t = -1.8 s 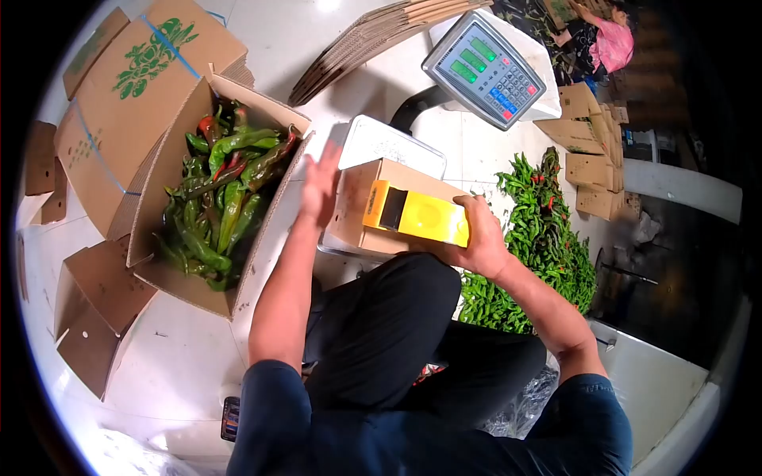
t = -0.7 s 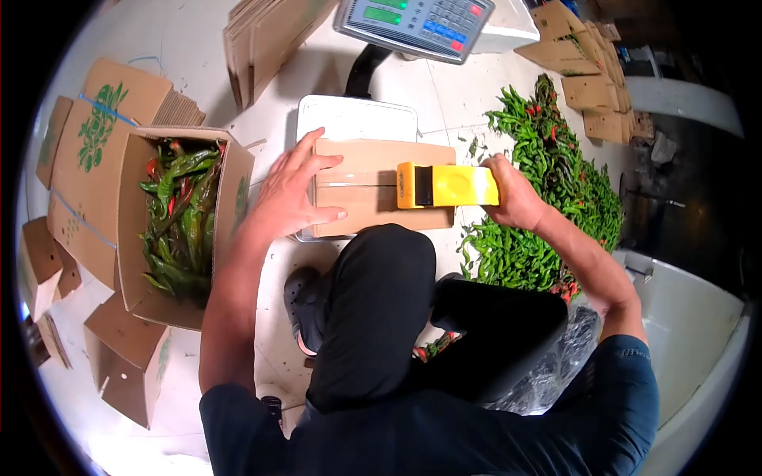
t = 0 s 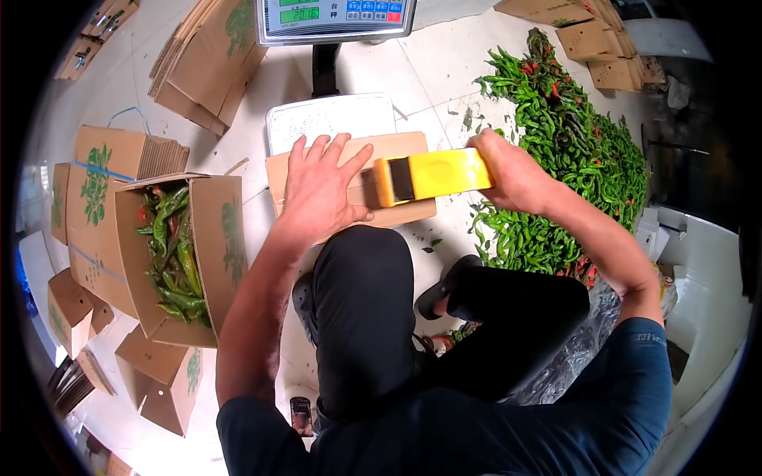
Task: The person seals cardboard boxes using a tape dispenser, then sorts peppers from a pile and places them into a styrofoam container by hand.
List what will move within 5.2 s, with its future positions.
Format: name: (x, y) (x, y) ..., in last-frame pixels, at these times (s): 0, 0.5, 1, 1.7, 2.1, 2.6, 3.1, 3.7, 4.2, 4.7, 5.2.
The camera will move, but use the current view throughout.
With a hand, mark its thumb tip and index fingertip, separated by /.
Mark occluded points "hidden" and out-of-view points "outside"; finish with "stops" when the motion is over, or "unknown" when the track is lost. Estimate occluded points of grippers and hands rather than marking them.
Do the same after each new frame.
yellow tape dispenser: (433, 175) (484, 172) (442, 171) (440, 171) (417, 174) (437, 158) (466, 140) (462, 162) (450, 173) (416, 189) (416, 174)
small cardboard box with green print: (352, 186) (364, 184) (375, 180) (387, 185) (415, 184) (423, 194) (373, 187) (364, 187) (339, 179) stops
left hand: (367, 212)/(369, 148) (372, 213)/(373, 149) (402, 203)/(387, 138) (452, 189)/(445, 136) (439, 190)/(448, 140) (453, 174)/(448, 138) (266, 179)/(283, 168) (281, 163)/(299, 163) (308, 131)/(279, 127) (307, 132)/(280, 131) (305, 132)/(282, 133)
right hand: (477, 181)/(470, 151) (520, 179)/(517, 156) (454, 177)/(456, 156) (448, 187)/(438, 152) (429, 174)/(427, 164) (451, 171)/(446, 157) (476, 145)/(445, 122) (479, 168)/(458, 146) (459, 177)/(446, 165) (427, 162)/(407, 155) (411, 148)/(392, 145)

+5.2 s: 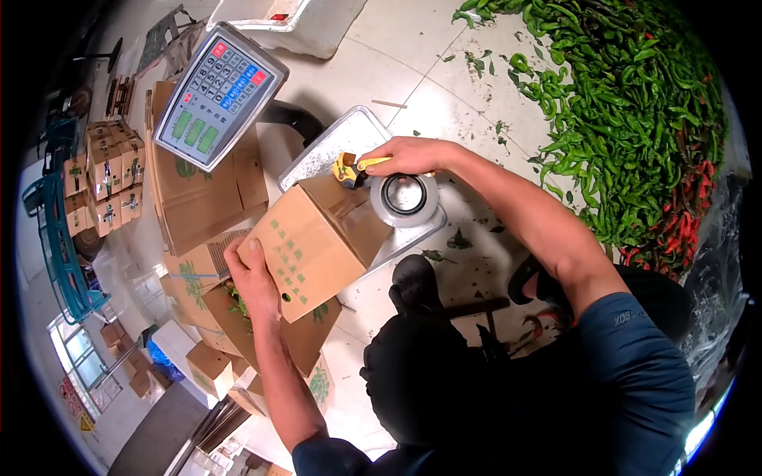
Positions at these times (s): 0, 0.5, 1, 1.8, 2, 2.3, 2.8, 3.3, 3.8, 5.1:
yellow tape dispenser: (395, 190) (427, 252) (397, 180) (432, 188) (462, 257) (433, 271) (411, 215) (394, 194) (395, 247) (486, 231)
small cardboard box with green print: (312, 242) (317, 239) (326, 232) (342, 224) (335, 218) (323, 212) (311, 201) (297, 191) (300, 214) (300, 215)
left hand: (250, 240)/(249, 239) (251, 242)/(250, 240) (272, 267)/(300, 263) (295, 222)/(260, 197) (293, 216)/(263, 196) (247, 237)/(273, 213) (328, 296)/(339, 291) (256, 215)/(258, 203) (270, 246)/(275, 228) (263, 245)/(278, 228)
right hand: (366, 175)/(360, 173) (415, 245)/(402, 219) (367, 162)/(364, 158) (405, 169)/(398, 163) (443, 249)/(429, 232) (424, 268)/(422, 237) (395, 187)/(393, 164) (370, 174)/(367, 163) (389, 229)/(392, 200) (477, 216)/(474, 207)

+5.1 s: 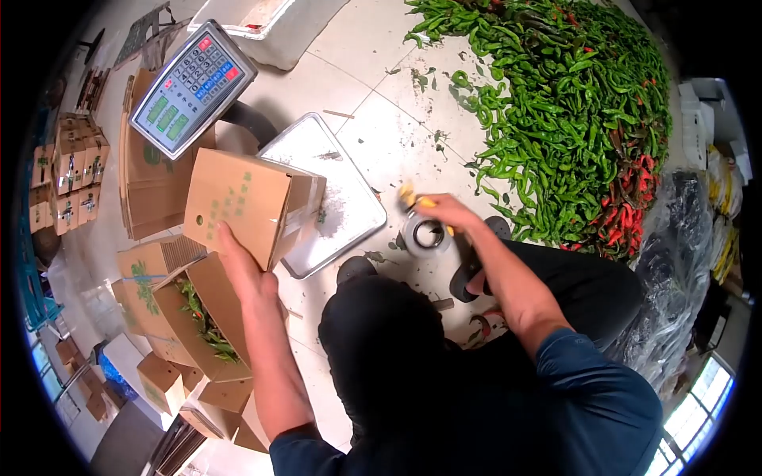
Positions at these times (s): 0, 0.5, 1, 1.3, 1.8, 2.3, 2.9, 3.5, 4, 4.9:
yellow tape dispenser: (424, 225) (442, 203) stops
small cardboard box with green print: (252, 207) (253, 199) (256, 243) (234, 250) (177, 368) (136, 424) (148, 405) stops
small cardboard box with green print: hidden hidden hidden hidden hidden hidden hidden (121, 189) (131, 199) (78, 235)
left hand: (218, 224)/(232, 213) (198, 226)/(216, 216) (210, 298)/(220, 281) (203, 341)/(207, 307) (197, 409)/(189, 378) (169, 455)/(158, 435) (154, 365)/(154, 359) (115, 222)/(118, 202) (140, 267)/(125, 261) (168, 359)/(155, 345)
right hand: (415, 210)/(412, 205) (427, 169)/(434, 163) (286, 186)/(284, 200) (252, 169)/(263, 168) (192, 452)/(138, 425) (200, 384)/(189, 349) (267, 341)/(258, 308) (391, 308)/(387, 283) (409, 318)/(405, 295) (471, 143)/(467, 43)

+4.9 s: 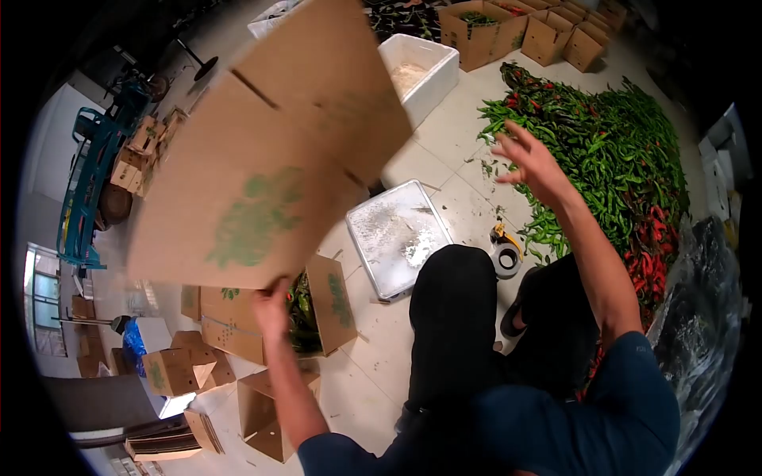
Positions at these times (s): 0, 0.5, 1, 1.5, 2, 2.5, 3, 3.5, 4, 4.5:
small cardboard box with green print: (272, 161) (407, 208) (413, 212) (403, 220) (403, 221) (387, 223) (383, 220) (383, 218) (381, 216) (388, 218)
left hand: (285, 279)/(277, 268) (342, 246)/(318, 238) (362, 235)/(335, 232) (329, 228)/(328, 220) (362, 215)/(354, 188) (356, 224)/(345, 199) (340, 225)/(340, 221) (338, 229)/(336, 232) (330, 274)/(313, 265) (367, 243)/(352, 198)
right hand: (505, 142)/(507, 126) (480, 153)/(472, 164) (465, 167)/(465, 171) (428, 155)/(423, 165) (419, 196)/(429, 165) (430, 216)/(433, 180) (426, 211)/(419, 189) (427, 208)/(419, 189) (427, 205)/(417, 192) (420, 217)/(427, 209)

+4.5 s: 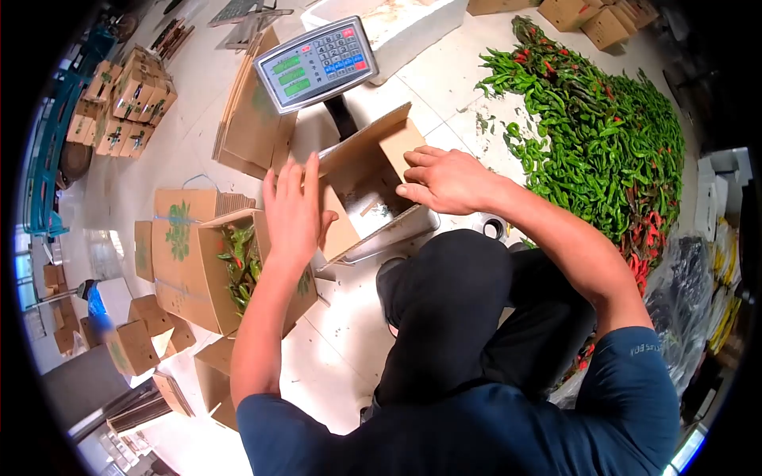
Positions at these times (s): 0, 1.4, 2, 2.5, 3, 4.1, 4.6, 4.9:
yellow tape dispenser: (493, 226) (493, 226) (492, 223) (488, 86) (375, 151) stops
small cardboard box with green print: (361, 186) (364, 185) (357, 193) (354, 191) (368, 197) (379, 186) stops
left hand: (331, 215)/(313, 155) (328, 187)/(299, 169) (325, 187)/(298, 170) (325, 190)/(300, 169) (306, 186)/(282, 170) (356, 169)/(348, 142) (317, 173)/(334, 178) (317, 168)/(325, 173)
right hand: (405, 190)/(415, 175) (419, 137)/(423, 129) (498, 233)/(504, 231) (489, 126)/(494, 93) (402, 163)/(403, 129) (406, 169)/(407, 134) (405, 171)/(406, 135) (411, 167)/(410, 132)

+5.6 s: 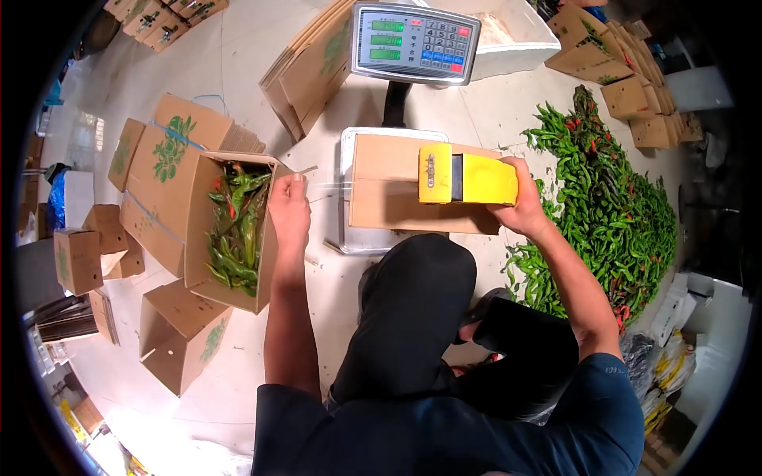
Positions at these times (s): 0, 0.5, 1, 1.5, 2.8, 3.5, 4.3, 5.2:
yellow tape dispenser: (467, 177) (452, 179) (457, 178) (460, 178) (475, 183) (541, 198) (545, 193) (525, 197)
small cardboard box with green print: (419, 184) (419, 184) (419, 184) (395, 186) (427, 186) (445, 186) (460, 171) (463, 177)
left hand: (296, 175)/(303, 181) (298, 178)/(306, 182) (346, 181)/(351, 184) (312, 167)/(324, 149) (377, 211)/(383, 153) (392, 214)/(392, 153) (451, 210)/(462, 144) (457, 214)/(459, 156)
right hand: (483, 197)/(497, 164) (481, 200)/(486, 157) (485, 198)/(487, 155) (482, 197)/(490, 159) (514, 198)/(520, 168) (567, 210)/(574, 189) (571, 203)/(578, 179) (546, 207)/(553, 186)

